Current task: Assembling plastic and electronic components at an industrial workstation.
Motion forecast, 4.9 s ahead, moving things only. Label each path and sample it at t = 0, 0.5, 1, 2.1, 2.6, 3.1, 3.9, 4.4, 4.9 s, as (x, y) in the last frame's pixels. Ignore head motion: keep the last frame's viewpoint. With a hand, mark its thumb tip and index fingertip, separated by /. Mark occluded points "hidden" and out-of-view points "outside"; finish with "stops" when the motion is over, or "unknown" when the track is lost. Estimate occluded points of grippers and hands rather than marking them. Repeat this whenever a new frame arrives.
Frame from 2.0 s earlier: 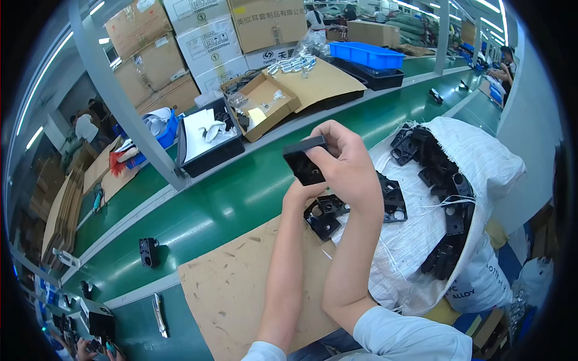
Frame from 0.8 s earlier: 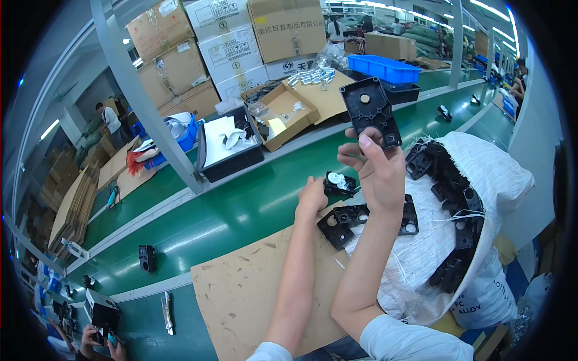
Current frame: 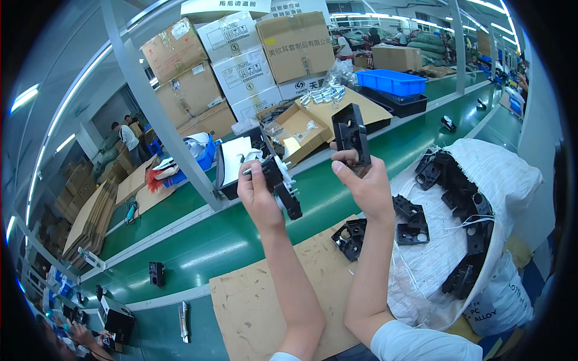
black plastic housing cover: (350, 135) (308, 176) (304, 183) (312, 187) (310, 162) (346, 175) (337, 180) (313, 222) (211, 250)
black base with white gears: (278, 185) (273, 194) (280, 195) (294, 191) (294, 164) (342, 167) (352, 171) (318, 222) (257, 241)
black plastic housing cover: (358, 228) (358, 228) (358, 228) (358, 228) (358, 228) (358, 228) (358, 228) (358, 228) (374, 220)
left hand: (253, 162)/(264, 164) (239, 168)/(252, 168) (242, 168)/(258, 172) (270, 161)/(279, 165) (307, 170)/(289, 153) (329, 198)/(318, 168) (325, 196)/(313, 191) (307, 207)/(285, 195) (360, 239)/(351, 223)
right hand: (336, 164)/(332, 160) (327, 189)/(319, 168) (312, 199)/(305, 155) (319, 203)/(314, 157) (305, 182)/(325, 138) (374, 145)/(344, 143) (341, 151)/(339, 149) (253, 254)/(253, 241) (249, 265)/(247, 251)

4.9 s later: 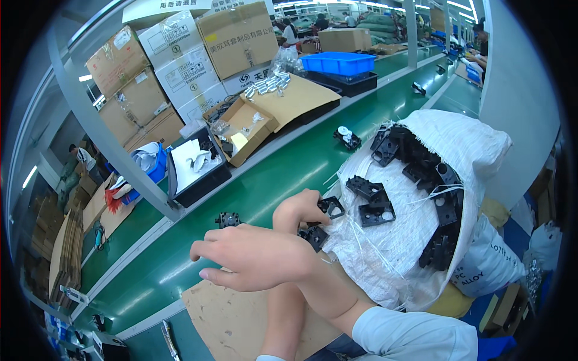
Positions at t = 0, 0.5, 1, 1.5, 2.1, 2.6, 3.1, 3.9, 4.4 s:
black plastic housing cover: (331, 208) (244, 172) (258, 167) (263, 159) (293, 140) (285, 144) (287, 145) (285, 146) (267, 143)
black base with white gears: (347, 138) (347, 138) (347, 138) (347, 138) (347, 138) (347, 138) (281, 185) (259, 170) (231, 150)
left hand: (326, 226)/(314, 210) (279, 182)/(257, 153) (273, 186)/(260, 160) (274, 176)/(264, 128) (287, 173)/(280, 166) (295, 178)/(285, 178) (288, 179)/(291, 181) (273, 167)/(275, 160) (243, 161)/(222, 138)
right hand: (209, 274)/(206, 258) (274, 159)/(264, 144) (299, 132)/(271, 142) (309, 136)/(284, 129) (326, 138)/(328, 106) (323, 140)/(320, 107) (324, 139)/(320, 109) (321, 137)/(314, 111) (292, 152)/(310, 102)

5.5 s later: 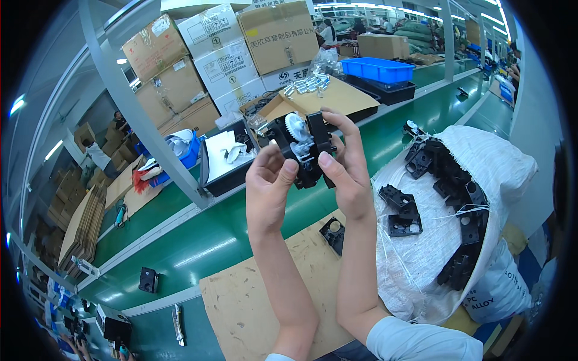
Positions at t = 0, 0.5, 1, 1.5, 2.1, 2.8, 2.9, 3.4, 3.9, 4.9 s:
black plastic housing cover: (322, 147) (325, 144) (330, 142) (331, 141) (330, 142) (331, 143) (335, 143) (333, 145) (310, 146) (226, 234)
black base with white gears: (296, 149) (301, 144) (307, 147) (310, 150) (307, 150) (311, 149) (317, 149) (317, 153) (291, 149) (229, 238)
left hand: (292, 158)/(283, 147) (284, 153)/(292, 149) (306, 168)/(297, 154) (314, 175)/(304, 159) (312, 174)/(304, 160) (322, 165)/(313, 159) (323, 162)/(313, 158) (326, 168)/(314, 161) (320, 160)/(296, 137) (314, 210)/(307, 191)
right hand: (323, 157)/(327, 115) (327, 149)/(329, 115) (333, 144)/(335, 113) (337, 142)/(339, 111) (338, 143)/(339, 111) (353, 136)/(343, 112) (354, 137)/(343, 112) (347, 139)/(338, 114) (356, 132)/(353, 109) (336, 160)/(338, 159)

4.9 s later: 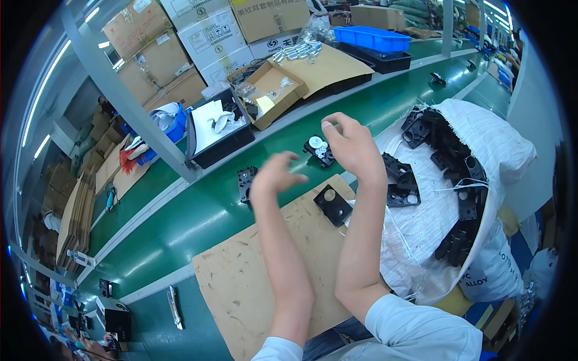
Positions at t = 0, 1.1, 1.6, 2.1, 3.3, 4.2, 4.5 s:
black plastic housing cover: (333, 205) (323, 125) (328, 123) (328, 125) (332, 126) (320, 120) (324, 120)
black base with white gears: (319, 151) (291, 170) (267, 146) (267, 127) (308, 126) (305, 119) (312, 119)
left hand: (303, 179)/(295, 160) (274, 162)/(267, 161) (249, 145)/(261, 135) (256, 121)/(252, 98) (303, 121)/(288, 94) (311, 127)/(303, 103) (319, 149)/(301, 103)
right hand: (327, 125)/(329, 125) (309, 125)/(342, 86) (318, 110)/(341, 90) (342, 100)/(330, 80) (338, 98)/(310, 82) (321, 101)/(314, 88) (314, 103)/(319, 88)

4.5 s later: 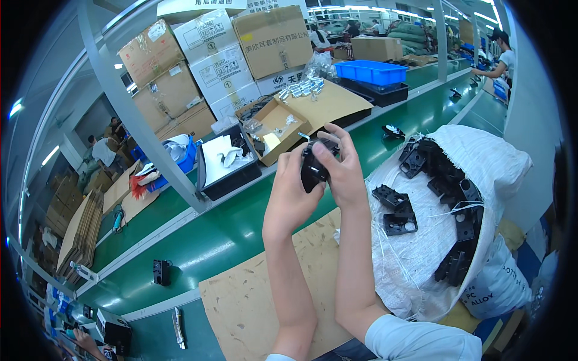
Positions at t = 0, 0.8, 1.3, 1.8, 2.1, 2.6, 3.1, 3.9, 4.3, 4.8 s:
black plastic housing cover: (320, 163) (300, 195) (141, 280) stops
black base with white gears: (309, 165) (303, 201) (149, 276) stops
black plastic housing cover: (387, 197) (387, 197) (387, 197) (398, 194) (341, 159) (285, 151) (353, 137) (356, 143) (356, 145) (346, 152)
black base with white gears: (393, 133) (393, 133) (393, 133) (393, 133) (393, 133) (393, 133) (393, 133) (393, 133) (393, 133) (288, 176)
left hand: (322, 184)/(306, 142) (297, 200)/(271, 177) (374, 194)/(384, 177) (388, 202)/(392, 191) (329, 158)/(328, 151) (264, 160)/(271, 145) (332, 157)/(326, 143) (321, 195)/(308, 176) (318, 198)/(311, 196) (258, 153)/(272, 158)
right hand: (317, 143)/(322, 127) (307, 153)/(304, 149) (328, 341)/(332, 298) (364, 358)/(358, 307) (303, 305)/(311, 278) (315, 189)/(330, 134) (366, 142)/(389, 109) (373, 136)/(382, 114) (375, 140)/(380, 116) (363, 137)/(368, 110)

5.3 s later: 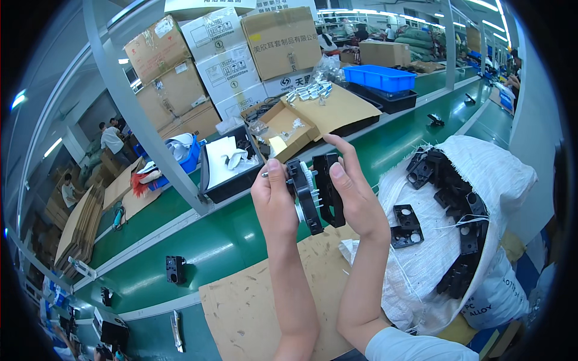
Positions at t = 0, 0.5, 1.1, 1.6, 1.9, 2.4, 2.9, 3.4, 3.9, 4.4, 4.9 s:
black plastic housing cover: (330, 189) (331, 189) (337, 189) (333, 191) (333, 192) (353, 175) (369, 191) (350, 182) (332, 196) (310, 211) (285, 229)
black base with white gears: (304, 196) (307, 195) (318, 194) (318, 196) (322, 194) (342, 174) (362, 183) (341, 181) (326, 196) (308, 215) (286, 236)
black plastic housing cover: (406, 217) (406, 217) (406, 217) (406, 217) (406, 217) (406, 217) (406, 217) (406, 217) (406, 217) (408, 216) (330, 180)
left hand: (270, 161)/(290, 164) (274, 157)/(293, 169) (287, 155)/(303, 173) (288, 155)/(300, 175) (298, 157)/(306, 165) (349, 198)/(333, 149) (344, 200)/(354, 160) (345, 201)/(335, 178) (306, 203)/(291, 192) (401, 227)/(398, 217) (303, 158)/(317, 163)
right hand: (335, 163)/(328, 138) (335, 162)/(324, 141) (343, 157)/(322, 146) (336, 159)/(317, 153) (335, 159)/(319, 151) (364, 147)/(363, 128) (402, 160)/(383, 163) (368, 152)/(360, 147) (257, 202)/(252, 195) (251, 239)/(249, 231) (318, 172)/(316, 166)

